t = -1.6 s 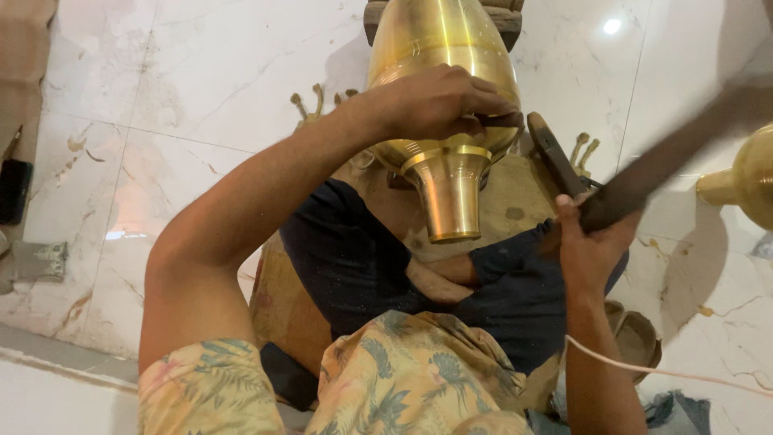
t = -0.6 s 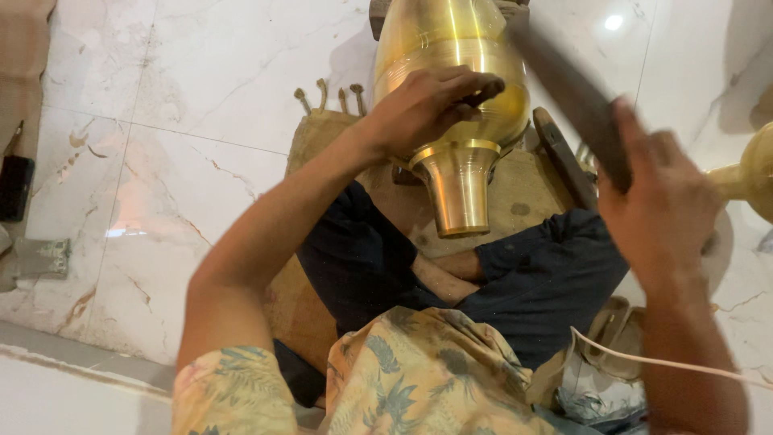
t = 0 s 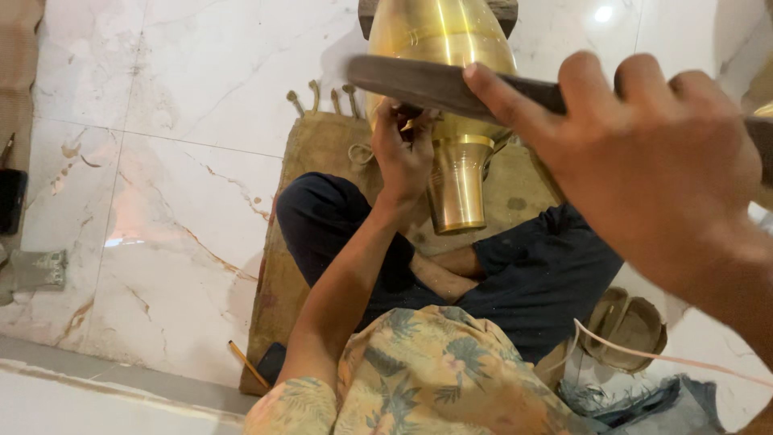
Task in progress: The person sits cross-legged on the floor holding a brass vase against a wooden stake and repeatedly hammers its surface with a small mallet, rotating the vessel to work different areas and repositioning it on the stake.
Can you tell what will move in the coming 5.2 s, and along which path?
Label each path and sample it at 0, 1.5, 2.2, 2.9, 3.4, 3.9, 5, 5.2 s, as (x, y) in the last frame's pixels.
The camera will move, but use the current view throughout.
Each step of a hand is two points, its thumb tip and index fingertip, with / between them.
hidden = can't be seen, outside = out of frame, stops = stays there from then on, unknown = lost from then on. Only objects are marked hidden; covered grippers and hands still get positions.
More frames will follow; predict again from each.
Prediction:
flat dark wooden mallet stick: (556, 103) (543, 165) (609, 143) (546, 174) (644, 171) (571, 109) (589, 148) (574, 143)
small metal chisel: (409, 111) (445, 81) (480, 110) (475, 121) (482, 111) (445, 97) (473, 110) (471, 106)
left hand: (434, 111)/(417, 102) (456, 99)/(454, 58) (473, 121)/(499, 103) (469, 128)/(496, 110) (472, 123)/(501, 101) (454, 112)/(459, 82) (461, 123)/(491, 99) (463, 123)/(489, 93)
right hand: (574, 110)/(492, 71) (543, 202)/(577, 145) (559, 178)/(605, 142) (538, 202)/(588, 168) (561, 190)/(622, 165) (580, 149)/(605, 78) (574, 200)/(642, 156) (567, 190)/(628, 145)

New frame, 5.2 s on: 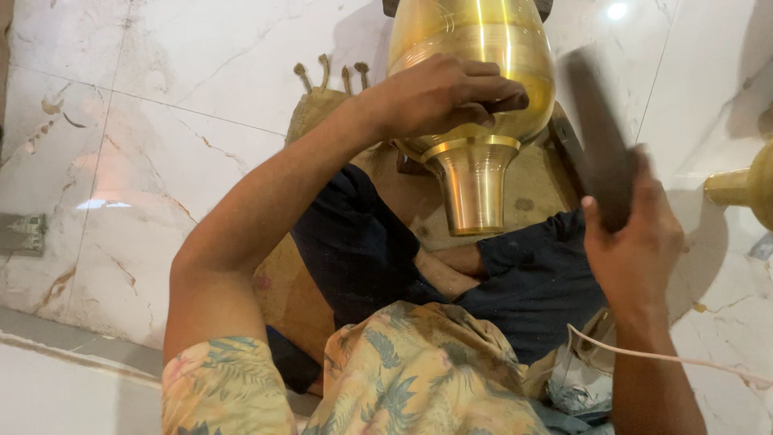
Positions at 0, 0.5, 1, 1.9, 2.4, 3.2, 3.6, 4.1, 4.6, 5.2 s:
flat dark wooden mallet stick: (606, 155) (681, 130) (544, 114) (560, 115) (688, 208) (601, 143) (633, 134) (585, 177) (673, 211) (566, 179)
small metal chisel: (502, 104) (488, 102) (417, 126) (421, 125) (504, 127) (449, 89) (472, 101) (492, 131) (488, 138) (481, 110)
left hand: (491, 121)/(524, 92) (481, 117)/(507, 87) (441, 113)/(432, 110) (444, 117)/(437, 104) (491, 129)/(522, 115) (467, 108)/(465, 70) (477, 120)/(487, 93) (482, 137)/(513, 121) (479, 142)/(505, 132) (475, 125)/(498, 100)
right hand: (591, 203)/(667, 164) (594, 184)/(654, 133) (569, 134)/(488, 69) (585, 137)/(498, 90) (587, 207)/(669, 182) (614, 180)/(604, 106) (613, 176)/(646, 119) (596, 208)/(650, 191) (563, 217)/(603, 212) (571, 217)/(613, 170)

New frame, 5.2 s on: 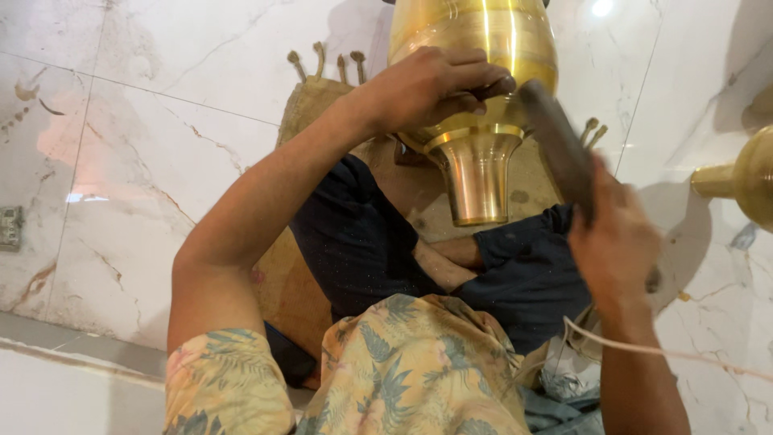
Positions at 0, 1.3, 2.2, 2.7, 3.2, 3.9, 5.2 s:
large brass vase: (473, 60) (473, 60) (465, 56) (488, 97) (488, 131) (496, 121) (496, 121)
flat dark wooden mallet stick: (570, 163) (557, 104) hidden hidden hidden hidden (741, 210)
small metal chisel: (490, 91) (408, 127) (372, 61) (374, 82) (369, 78) (329, 81) (496, 111)
left hand: (483, 107)/(508, 80) (435, 111)/(426, 105) (367, 16)/(394, 27) (382, 65)/(397, 95) (382, 68)/(388, 79) (345, 84)/(333, 72) (515, 126)/(510, 71)
right hand: (575, 202)/(618, 153) (562, 116)/(526, 55) (508, 207)/(528, 180) (514, 247)/(487, 235) (533, 255)/(489, 264) (517, 232)/(525, 212) (668, 260)/(678, 245)

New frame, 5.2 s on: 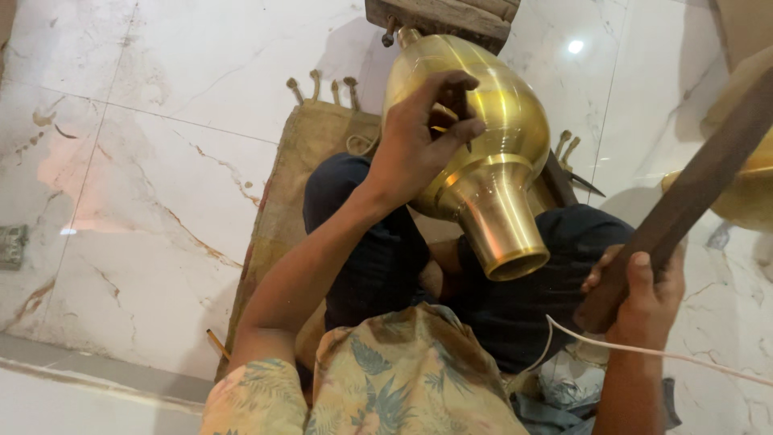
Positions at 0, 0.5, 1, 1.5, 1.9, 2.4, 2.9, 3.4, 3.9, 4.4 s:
flat dark wooden mallet stick: (688, 199) (669, 149) (664, 179) (657, 149) (698, 118) (543, 109) (530, 92) (694, 115) (660, 189) (618, 129)
small metal chisel: (463, 115) (520, 116) (522, 115) (522, 119) (498, 107) (426, 146) (423, 141) (493, 111) (525, 115) (456, 109)
left hand: (479, 127)/(471, 81) (502, 139)/(538, 95) (504, 141)/(539, 97) (500, 139)/(536, 96) (496, 131)/(509, 89) (453, 140)/(438, 127) (452, 135)/(430, 126) (494, 137)/(507, 97) (512, 138)/(534, 112) (474, 131)/(458, 85)
right hand: (632, 249)/(641, 237) (631, 229)/(694, 177) (646, 215)/(681, 206) (640, 214)/(669, 170) (659, 198)/(673, 167) (612, 125)/(559, 81) (576, 95)/(529, 54) (684, 199)/(688, 183) (595, 245)/(665, 213) (646, 181)/(644, 122)

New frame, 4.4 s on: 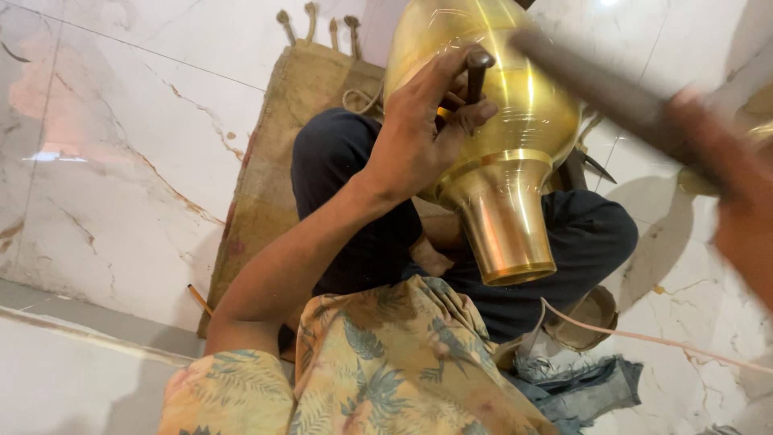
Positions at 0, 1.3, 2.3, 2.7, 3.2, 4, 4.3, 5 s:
flat dark wooden mallet stick: (658, 121) (692, 168) (677, 120) (703, 92) (765, 229) (717, 161) (549, 84) (493, 91)
small metal chisel: (475, 82) (540, 100) (470, 88) (457, 71) (524, 107) (488, 94) (435, 111) hidden
left hand: (492, 111)/(481, 53) (517, 132)/(569, 88) (482, 117)/(476, 70) (483, 106)/(477, 46) (505, 134)/(546, 87) (486, 124)/(499, 85) (456, 122)/(445, 97) (442, 118)/(428, 116)
right hand: (676, 186)/(692, 118) (610, 236)/(675, 205) (676, 146)/(679, 127) (679, 163)/(705, 79) (701, 231)/(736, 206) (685, 161)/(681, 128) (613, 96)/(554, 28) (535, 130)/(523, 82)

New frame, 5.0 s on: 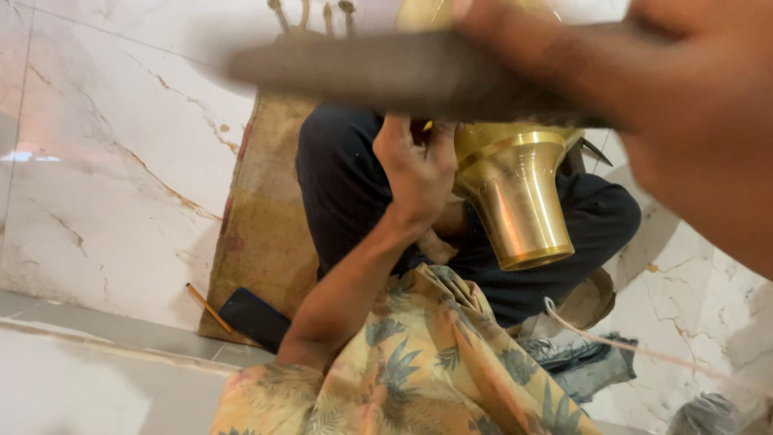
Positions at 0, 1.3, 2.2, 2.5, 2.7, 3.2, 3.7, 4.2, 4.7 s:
flat dark wooden mallet stick: (519, 79) hidden (615, 172) (668, 148) (630, 155) (661, 119) (551, 114) (660, 122) (549, 180)
small metal chisel: hidden (471, 93) (519, 135) (508, 106) (516, 109) (492, 103) (435, 125) (362, 87) outside
left hand: (458, 106)/(444, 104) (489, 118)/(487, 73) (498, 154)/(540, 126) (502, 141)/(530, 96) (503, 134)/(535, 87) (492, 127)/(504, 80) (457, 124)/(444, 114) (370, 78)/(348, 67) outside
right hand: (559, 116)/(550, 69) (668, 160)/(686, 101) (614, 219)/(646, 219) (617, 212)/(686, 163) (630, 226)/(685, 170) (675, 177)/(696, 180) (577, 149)/(603, 134) (583, 160)/(615, 139) (510, 203)/(514, 186)

